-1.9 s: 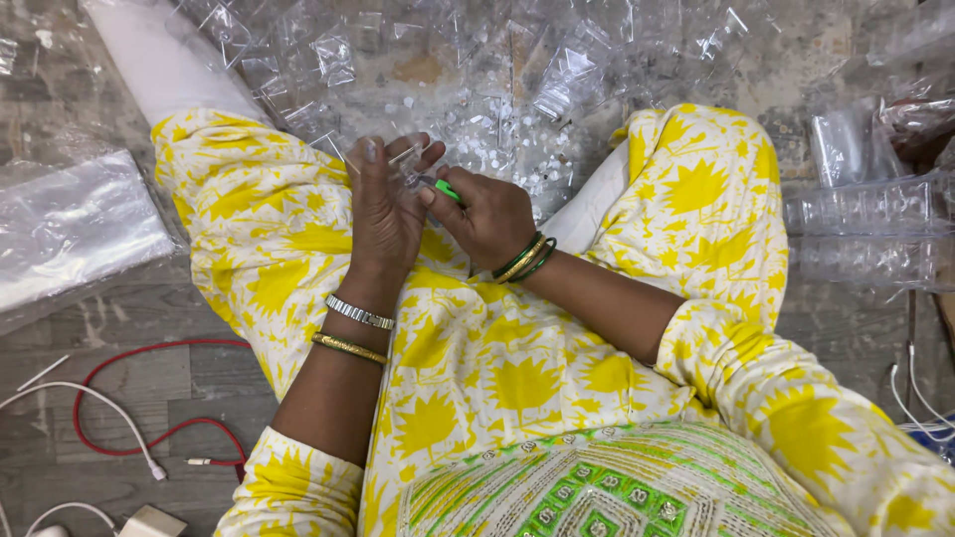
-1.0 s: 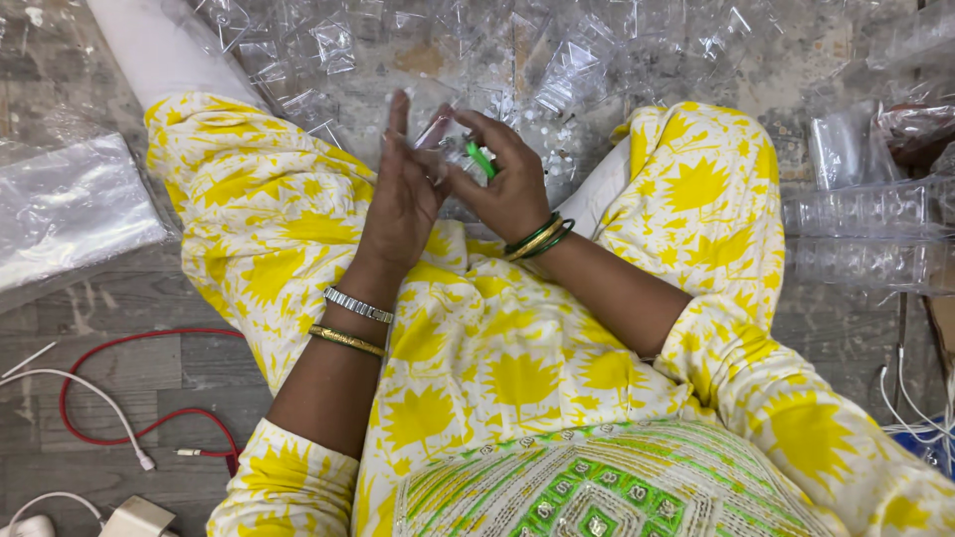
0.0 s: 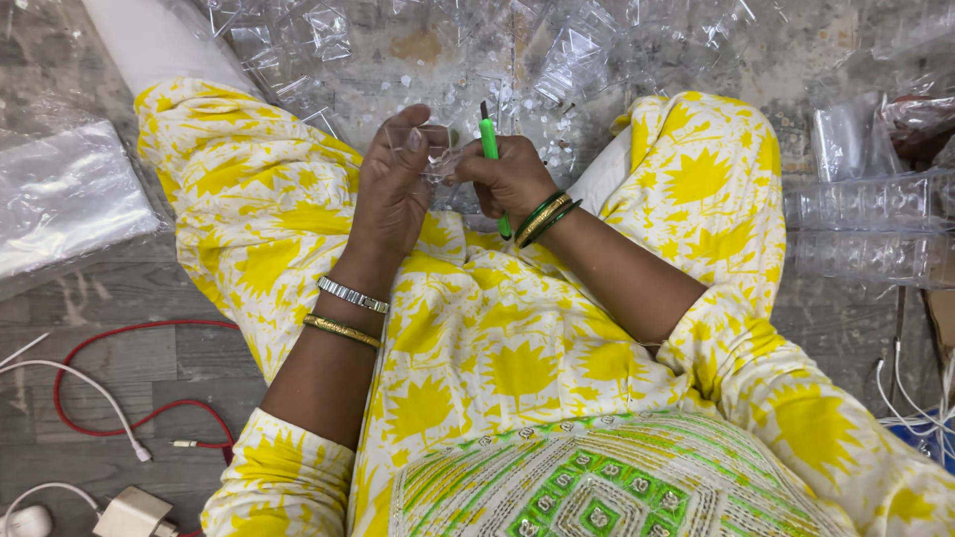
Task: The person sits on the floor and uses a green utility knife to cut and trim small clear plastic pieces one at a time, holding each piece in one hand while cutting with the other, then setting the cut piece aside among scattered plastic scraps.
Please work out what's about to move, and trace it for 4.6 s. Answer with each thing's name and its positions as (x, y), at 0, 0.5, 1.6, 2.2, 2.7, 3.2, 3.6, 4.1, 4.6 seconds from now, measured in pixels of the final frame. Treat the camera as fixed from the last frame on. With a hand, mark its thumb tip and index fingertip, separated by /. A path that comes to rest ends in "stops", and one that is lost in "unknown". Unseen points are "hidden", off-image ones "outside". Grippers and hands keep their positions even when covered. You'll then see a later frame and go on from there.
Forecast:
green utility knife: (491, 154) (460, 148) (445, 182) (445, 190) (461, 157) (447, 180) (451, 182) stops
small clear plastic cup: (425, 154) (408, 148) (427, 152) (414, 170) (397, 137) (404, 161) (403, 159) (403, 148) (392, 145)
left hand: (416, 137)/(418, 109) (363, 119)/(401, 113) (373, 121)/(439, 114) (372, 124)/(427, 111) (344, 115)/(422, 110) (370, 133)/(403, 95) (407, 145)/(398, 91) (418, 144)/(379, 94) (386, 131)/(354, 93)
right hand: (457, 167)/(456, 173) (465, 149)/(460, 142) (455, 186)/(462, 189) (456, 197)/(438, 180) (452, 173)/(437, 147) (451, 174)/(466, 182) (448, 166)/(476, 189) (425, 200)/(472, 201) (417, 213)/(472, 203)

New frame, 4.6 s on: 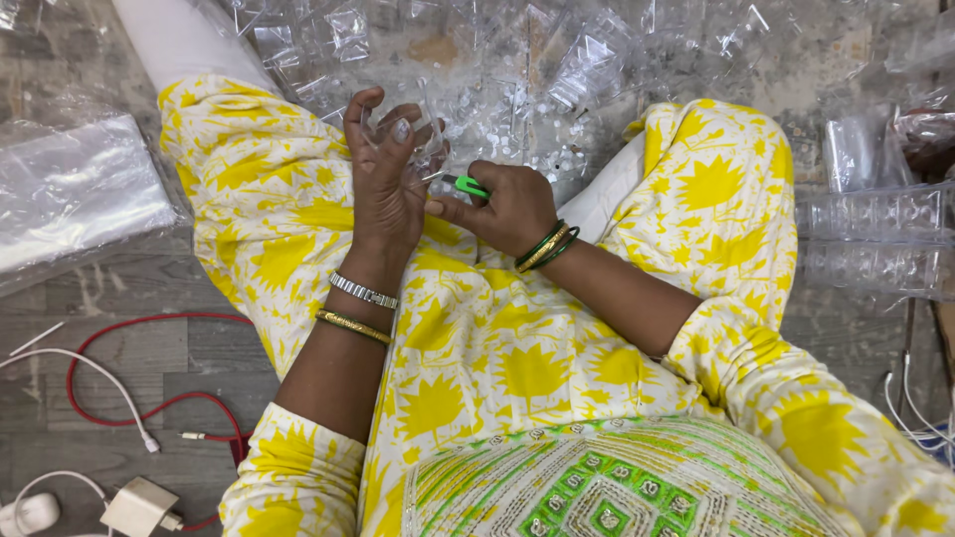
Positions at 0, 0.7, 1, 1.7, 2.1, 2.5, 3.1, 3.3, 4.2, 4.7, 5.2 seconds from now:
green utility knife: (470, 186) (474, 172) (480, 173) (522, 149) (498, 120) (482, 138) (521, 124) (519, 126) (515, 139) (477, 217) (512, 147)
small clear plastic cup: (409, 145) (419, 155) (438, 165) (437, 163) (439, 149) (442, 149) (459, 113) (453, 149) (453, 157) (428, 164) (461, 180)
left hand: (404, 131)/(372, 94) (408, 136)/(382, 99) (426, 141)/(437, 114) (411, 128)/(443, 122) (408, 134)/(421, 102) (412, 137)/(416, 102) (405, 139)/(423, 127) (409, 144)/(422, 136) (404, 142)/(411, 160) (378, 118)/(430, 118) (426, 140)/(464, 131)
right hand: (431, 212)/(485, 204) (434, 189)/(471, 172) (448, 187)/(451, 159) (482, 152)/(479, 159) (504, 114)/(505, 115) (487, 137)/(482, 149) (485, 129)/(484, 133) (495, 127)/(490, 144) (491, 129)/(486, 155) (457, 219)/(451, 186) (479, 166)/(477, 148)

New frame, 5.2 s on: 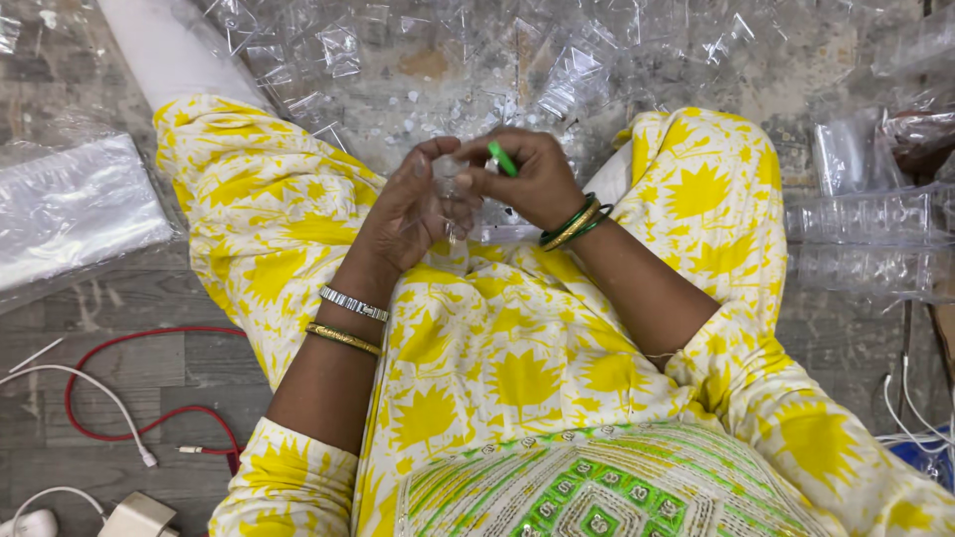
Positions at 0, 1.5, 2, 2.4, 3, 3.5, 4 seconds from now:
green utility knife: (501, 158) (462, 205) (482, 189) (589, 94) (561, 83) (450, 68) (509, 82)
small clear plastic cup: (452, 191) (402, 193) (400, 189) (557, 56) hidden hidden hidden
small clear plastic cup: hidden hidden hidden hidden hidden (459, 12) (463, 95)
left hand: (416, 153)/(455, 143) (378, 149)/(389, 144) (365, 142)/(388, 151) (352, 139)/(391, 142) (376, 139)/(407, 147) (394, 149)/(407, 150) (400, 142)/(409, 141)
right hand: (469, 177)/(467, 160) (431, 238)/(477, 213) (443, 210)/(458, 163) (566, 81)/(562, 74) (556, 85)/(574, 48) (463, 79)/(450, 24) (474, 102)/(477, 97)

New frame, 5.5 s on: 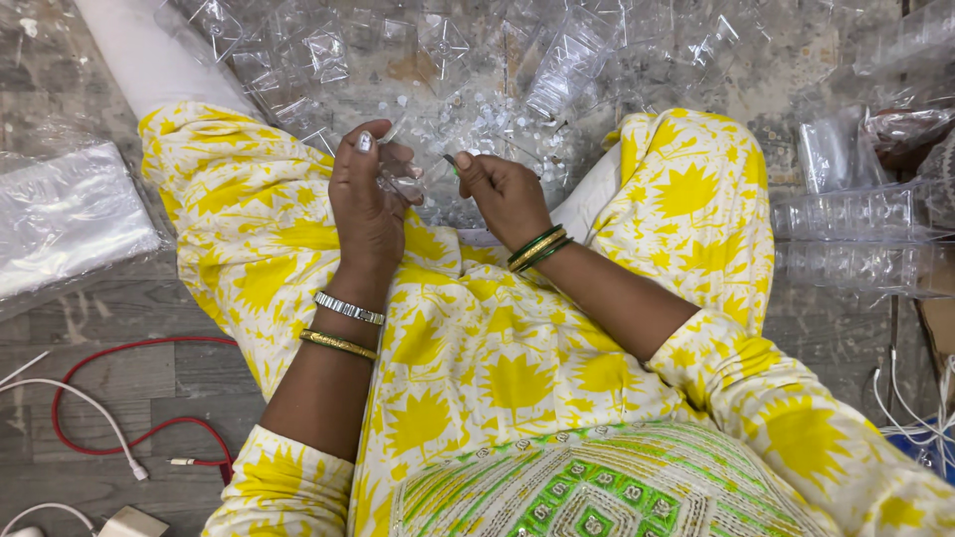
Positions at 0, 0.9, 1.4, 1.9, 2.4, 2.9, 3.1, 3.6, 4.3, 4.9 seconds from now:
green utility knife: (457, 166) (489, 170) (478, 173) (430, 215) (489, 154) (635, 36) (664, 33) (612, 81) (588, 50) (800, 340)
small clear plastic cup: (406, 164) (428, 187) (404, 170) (393, 175) (437, 187) (609, 13) hidden hidden hidden hidden
stack of clear plastic cups: (566, 70) (566, 70) (566, 70) (566, 70) (566, 70) (566, 70) (566, 70) (553, 65) (544, 54) (871, 281)
left hand: (363, 141)/(381, 126) (394, 151)/(426, 150) (363, 145)/(386, 146) (355, 144)/(374, 146) (383, 160)/(410, 175) (373, 155)/(409, 148) (369, 156)/(404, 150) (367, 154)/(401, 151) stops
right hand: (459, 162)/(468, 196) (462, 172)/(469, 176) (454, 171)/(463, 197) (437, 200)/(438, 221) (459, 164)/(456, 164) (627, 27)/(633, 15) (642, 2)/outside (551, 118)/(592, 60) (513, 104)/(570, 51) (787, 297)/(834, 269)

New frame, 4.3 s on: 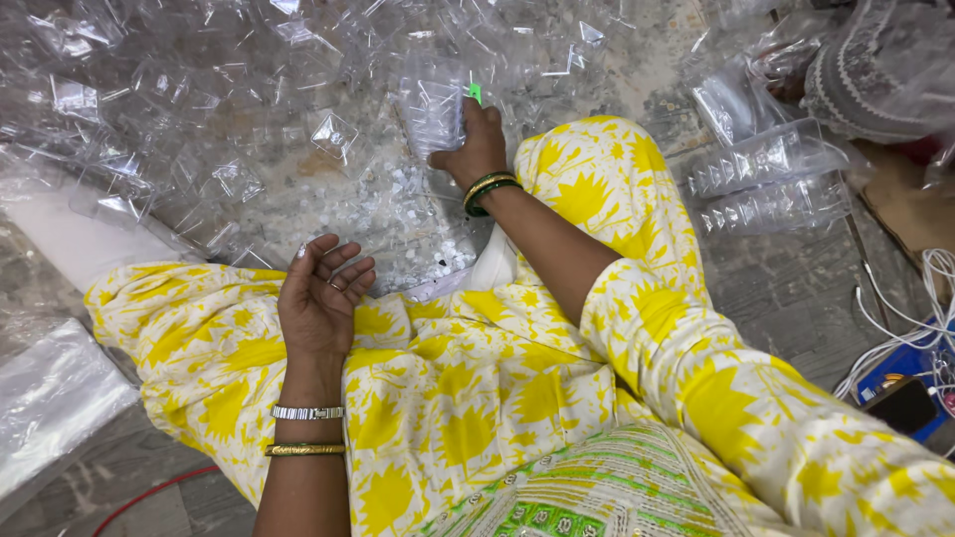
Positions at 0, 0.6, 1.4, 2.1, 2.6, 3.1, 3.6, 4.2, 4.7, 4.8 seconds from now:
green utility knife: (473, 92) (748, 295) (732, 317) (589, 75) (474, 91) (398, 195) (378, 223) (397, 184) (376, 228) (374, 232)
small clear plastic cup: hidden hidden hidden hidden (496, 75) (358, 255) (348, 265) (354, 253) (355, 265) (332, 256)
stack of clear plastic cups: (434, 109) (786, 220) (786, 251) stops
left hand: (304, 253)/(331, 242) (304, 248)/(334, 239) (297, 251)/(323, 247) (306, 248)/(330, 243) (317, 255)/(338, 248) (309, 244)/(343, 237) (313, 245)/(346, 265) (308, 239)/(319, 255) (316, 246)/(341, 266) (304, 247)/(328, 263)
right hand: (424, 160)/(458, 98) (721, 259)/(754, 220) (727, 260)/(792, 244) (562, 127)/(564, 101) (477, 120)/(476, 114) (386, 226)/(395, 227) (384, 232)/(403, 237) (400, 186)/(413, 202) (375, 233)/(409, 240) (374, 250)/(413, 253)

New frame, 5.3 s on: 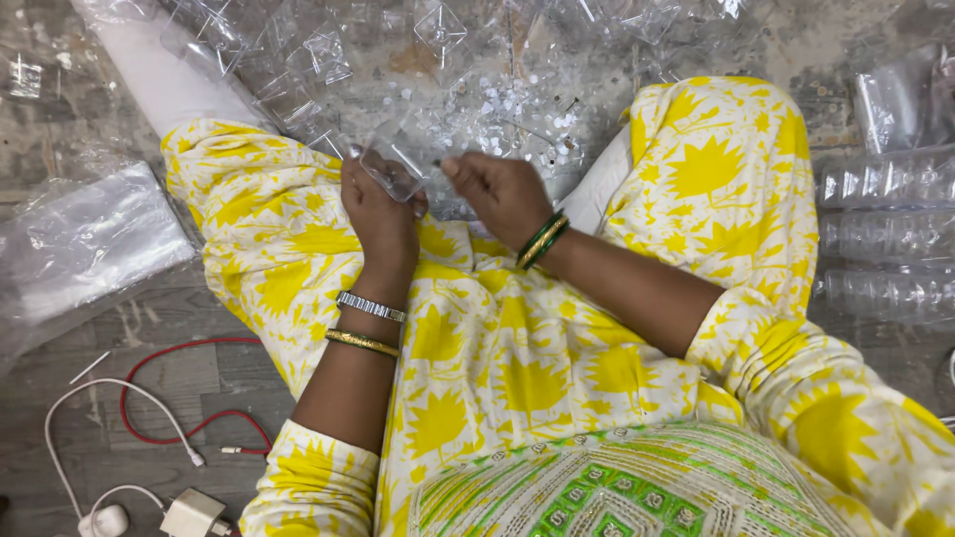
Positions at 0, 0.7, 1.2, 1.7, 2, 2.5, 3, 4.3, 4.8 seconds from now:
green utility knife: (442, 164) (487, 149) (481, 149) (445, 175) (487, 160) (510, 139) (512, 137) (529, 73) (449, 63)
small clear plastic cup: (395, 161) (439, 182) (411, 174) (402, 169) (417, 162) (440, 158) (439, 145) (560, 41) hidden
left hand: (355, 156)/(381, 167) (395, 140)/(430, 156) (358, 148)/(387, 159) (348, 149)/(370, 161) (351, 148)/(382, 156) (396, 150)/(410, 150) (407, 157)/(404, 147) (410, 157)/(420, 162) (396, 142)/(419, 159)
right hand: (444, 168)/(464, 194) (468, 152)/(476, 155) (453, 164)/(465, 183) (449, 169)/(459, 199) (457, 174)/(460, 169) (479, 141)/(475, 141) (483, 137)/(482, 142) (538, 85)/(538, 85) (468, 65)/(448, 19)

